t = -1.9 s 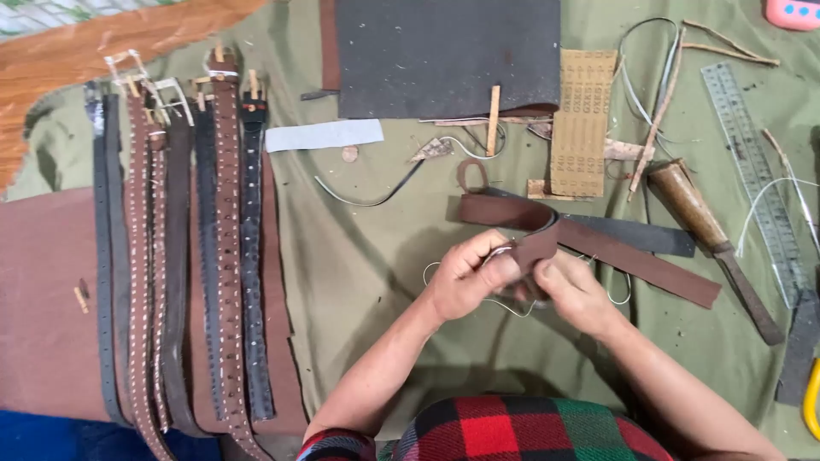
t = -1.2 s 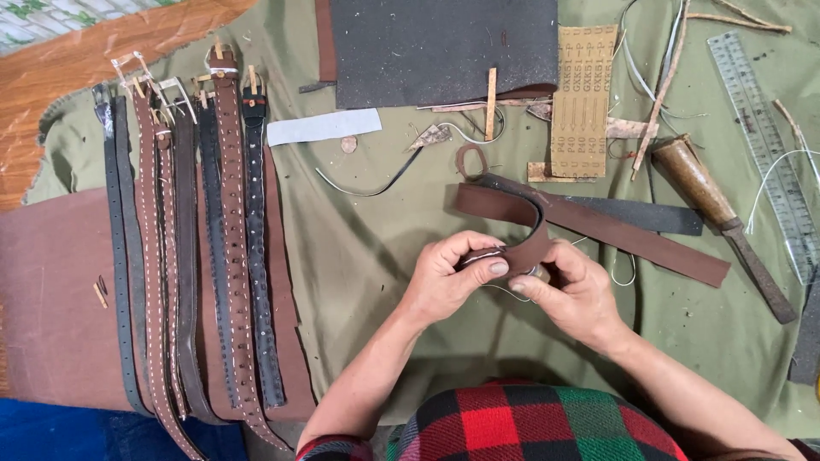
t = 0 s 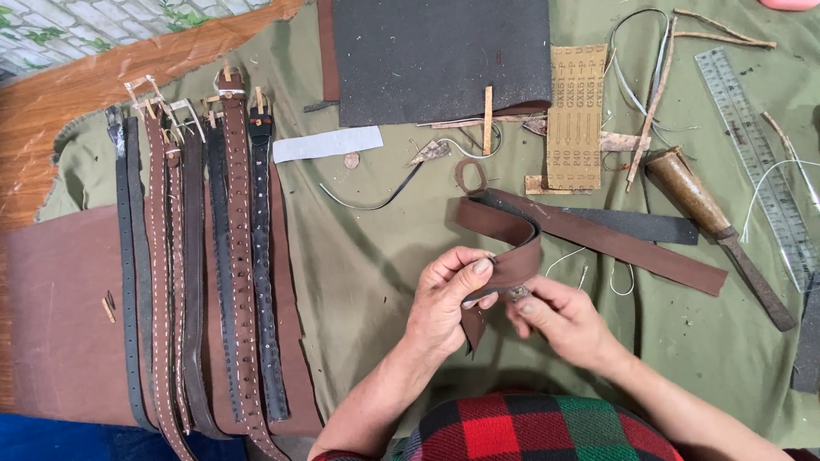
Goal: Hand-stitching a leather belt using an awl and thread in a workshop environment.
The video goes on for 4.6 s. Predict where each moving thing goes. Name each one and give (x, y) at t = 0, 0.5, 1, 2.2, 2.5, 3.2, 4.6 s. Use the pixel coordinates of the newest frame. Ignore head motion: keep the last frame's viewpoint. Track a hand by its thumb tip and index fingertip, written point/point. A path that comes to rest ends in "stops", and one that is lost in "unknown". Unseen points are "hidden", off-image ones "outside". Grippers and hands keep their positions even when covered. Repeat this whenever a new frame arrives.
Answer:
brown and black two-layer leather strap: (519, 230) (525, 230) (520, 231) (513, 240) (511, 242) (506, 243) (512, 235)
awl with pale wooden handle: (521, 300) (529, 318) (528, 306) (519, 305) (518, 307) (517, 312) (525, 295)
left hand: (490, 261)/(493, 256) (491, 260)/(496, 254) (480, 266)/(482, 255) (482, 263)/(486, 265) (482, 266)/(488, 267) (483, 267)/(489, 268) (485, 247)/(492, 234)
right hand: (518, 301)/(506, 309) (531, 286)/(509, 319) (525, 292)/(509, 319) (516, 309)/(514, 337) (514, 313)/(514, 339) (511, 318)/(510, 341) (516, 275)/(507, 290)

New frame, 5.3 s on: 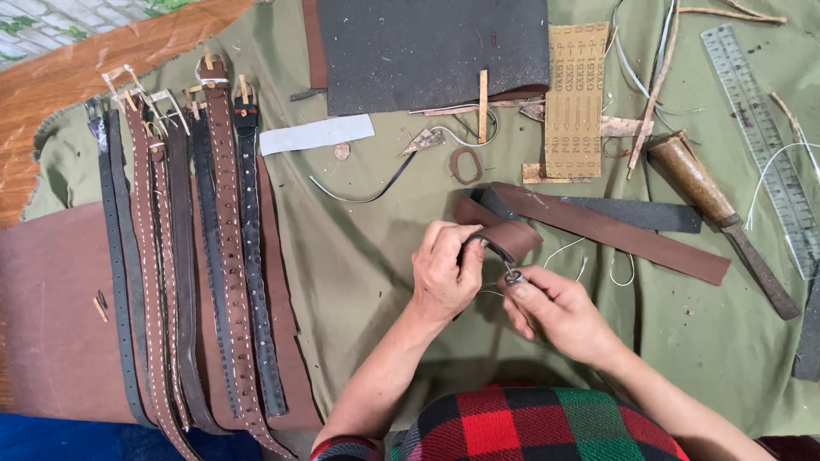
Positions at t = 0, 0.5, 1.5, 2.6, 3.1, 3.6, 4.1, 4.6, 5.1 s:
brown and black two-layer leather strap: (510, 228) (507, 228) (492, 198) (502, 181) (498, 181) (495, 190) (499, 189) stops
awl with pale wooden handle: (518, 284) (547, 304) (529, 282) (529, 261) (479, 278) stops
white stitching thread: (564, 248) (564, 248) (564, 248) (564, 248) (564, 248) (491, 295) (491, 293) (522, 297) (526, 298)
left hand: (476, 237)/(479, 231) (475, 236)/(469, 232) (470, 248)/(479, 225) (497, 236)/(487, 198) (486, 233)/(487, 203) (486, 235)/(490, 212) (486, 236)/(493, 215) stops
right hand: (519, 285)/(500, 287) (549, 277)/(519, 302) (520, 290)/(519, 260) (541, 266)/(539, 241) (519, 242)/(528, 212) (505, 226)/(500, 218) (516, 234)/(524, 215) (534, 222)/(542, 200) (555, 203)/(564, 189)

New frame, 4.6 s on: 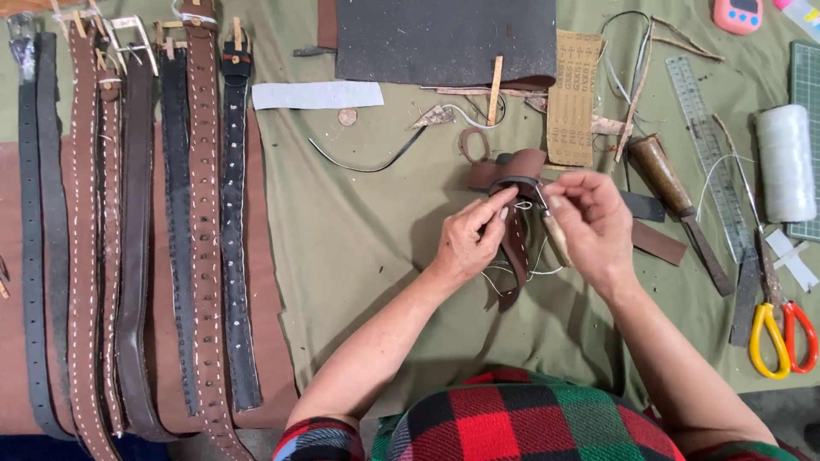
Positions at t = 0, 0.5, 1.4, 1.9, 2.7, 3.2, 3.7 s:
white stitching thread: (538, 270) (540, 272) (539, 259) (537, 258) (536, 261) (528, 238) (537, 251)
right hand: (551, 200)/(561, 179) (575, 181)/(584, 169) (533, 209)/(545, 193) (552, 202)/(557, 188) (540, 205)/(543, 190) (540, 245)/(534, 225) (562, 285)/(551, 292)

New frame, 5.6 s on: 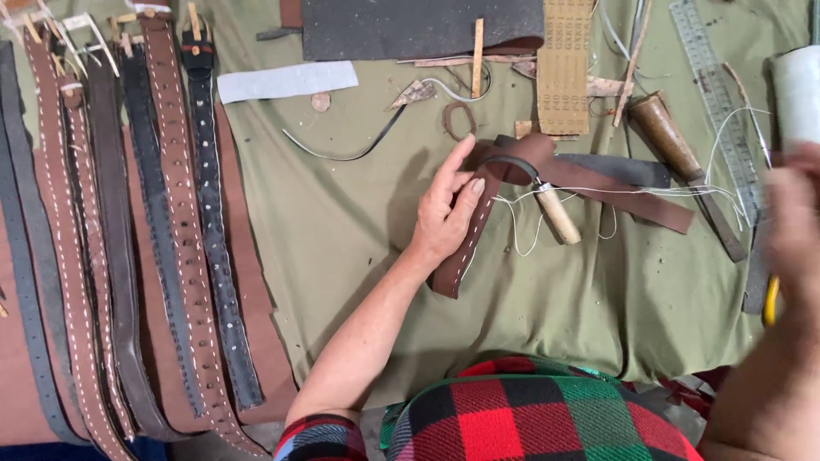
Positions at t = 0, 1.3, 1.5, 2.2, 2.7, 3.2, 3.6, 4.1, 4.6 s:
brown and black two-layer leather strap: (523, 154) (585, 120) (588, 115) (583, 114) (592, 111) (582, 116) (579, 116) (578, 118) (573, 120)
awl with pale wooden handle: (555, 211) (555, 211) (611, 230) (686, 280) (568, 267) (555, 252) (551, 250) (549, 250) (556, 246)
white stitching thread: (628, 192) (610, 232) stops
left hand: (477, 182)/(469, 139) (485, 201)/(488, 208) (488, 209)/(489, 207) (487, 213)/(496, 189) (490, 212)/(488, 167) (491, 214)/(499, 184) (491, 214)/(499, 182) (486, 212)/(498, 187) (487, 204)/(492, 180)
right hand: (743, 181)/(756, 151) (705, 154)/(723, 145) (612, 225)/(618, 219) (683, 261)/(671, 256) (574, 295)/(562, 260) (547, 267)/(550, 240) (544, 264)/(545, 237) (542, 267)/(544, 235) (549, 265)/(549, 234)

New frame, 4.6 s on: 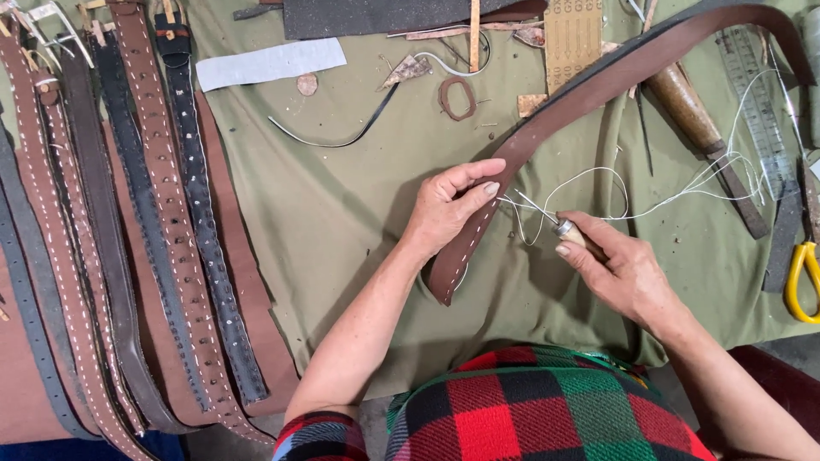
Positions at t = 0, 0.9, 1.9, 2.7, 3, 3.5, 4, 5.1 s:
brown and black two-layer leather strap: (587, 92) (587, 90) (637, 93) (662, 111) (656, 114) (645, 136) (658, 135) (658, 133)
awl with pale wooden handle: (570, 233) (561, 233) (537, 226) hidden hidden hidden hidden hidden
left hand: (494, 188)/(499, 162) (495, 189)/(500, 165) (535, 242)/(542, 199) (583, 259)/(594, 221) (590, 260)/(606, 221) (600, 271)/(566, 196) (640, 255)/(614, 266) (606, 236)/(585, 250)
right hand: (562, 250)/(561, 216) (553, 247)/(550, 215) (541, 243)/(538, 216) (636, 206)/(588, 228) (620, 207)/(607, 241) (593, 219)/(583, 227) (598, 223)/(587, 236) (616, 221)/(603, 237)

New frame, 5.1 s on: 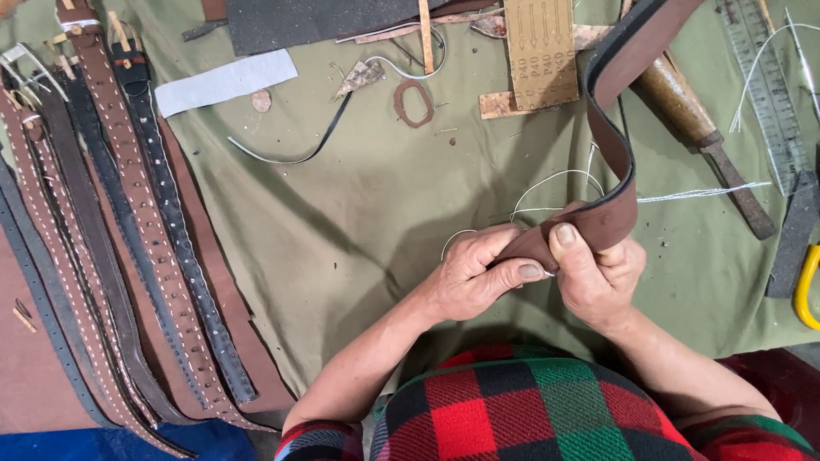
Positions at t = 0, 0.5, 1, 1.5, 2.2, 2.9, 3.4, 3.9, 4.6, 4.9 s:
brown and black two-layer leather strap: (612, 141) (616, 126) (625, 144) (592, 134) (595, 136) (580, 124) (530, 81) (525, 84) (530, 128) (554, 171)
awl with pale wooden handle: hidden hidden hidden hidden hidden hidden (506, 220) (522, 237) (542, 207) (687, 125)
white stitching thread: (647, 199) (647, 199) (647, 199) (647, 199) (647, 199) (647, 199) (647, 199) (647, 199) (647, 199) (556, 233)
left hand: (541, 262)/(526, 273) (524, 266)/(518, 268) (533, 279)/(507, 290) (542, 282)/(500, 289) (540, 262)/(537, 275) (481, 239)/(493, 216) (451, 207)/(452, 179) (452, 207)/(449, 173) (435, 252)/(461, 225) (424, 270)/(440, 248)
right hand: (578, 231)/(565, 248) (568, 237)/(556, 252) (565, 224)/(553, 251) (572, 225)/(562, 241) (555, 218)/(542, 256) (521, 216)/(514, 235) (512, 234)/(510, 211) (513, 244)/(513, 224) (522, 221)/(498, 219) (664, 97)/(671, 83)

